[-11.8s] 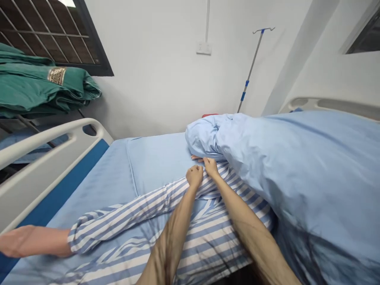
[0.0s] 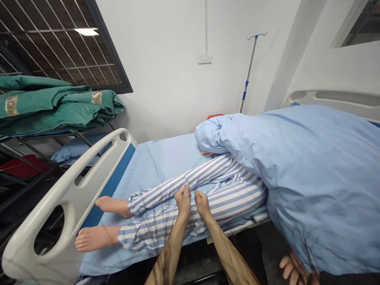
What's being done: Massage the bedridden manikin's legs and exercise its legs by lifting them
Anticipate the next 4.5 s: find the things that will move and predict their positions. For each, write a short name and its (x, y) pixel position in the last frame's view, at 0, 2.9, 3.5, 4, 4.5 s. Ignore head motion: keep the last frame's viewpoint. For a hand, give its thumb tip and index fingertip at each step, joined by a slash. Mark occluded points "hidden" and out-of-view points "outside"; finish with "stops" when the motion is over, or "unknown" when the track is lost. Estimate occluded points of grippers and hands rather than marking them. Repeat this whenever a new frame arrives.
left hand: (187, 185)/(187, 196) (202, 196)/(204, 205) (203, 197)/(206, 205) (203, 197)/(206, 205) (203, 195)/(203, 203)

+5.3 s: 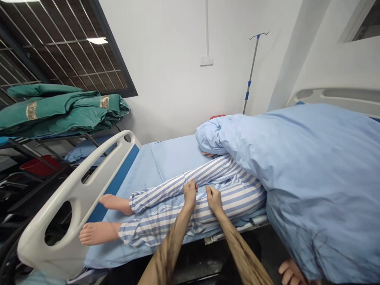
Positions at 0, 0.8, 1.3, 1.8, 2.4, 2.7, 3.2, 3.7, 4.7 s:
left hand: (195, 180)/(196, 188) (207, 188)/(206, 197) (205, 188)/(204, 196) (210, 180)/(209, 182) (215, 185)/(220, 191) stops
right hand: (206, 186)/(210, 196) (207, 183)/(211, 194) (214, 179)/(221, 188) (217, 183)/(221, 189) (217, 178)/(223, 188) (221, 169)/(229, 178) (224, 178)/(231, 187) (229, 176)/(236, 185) (234, 163)/(244, 172)

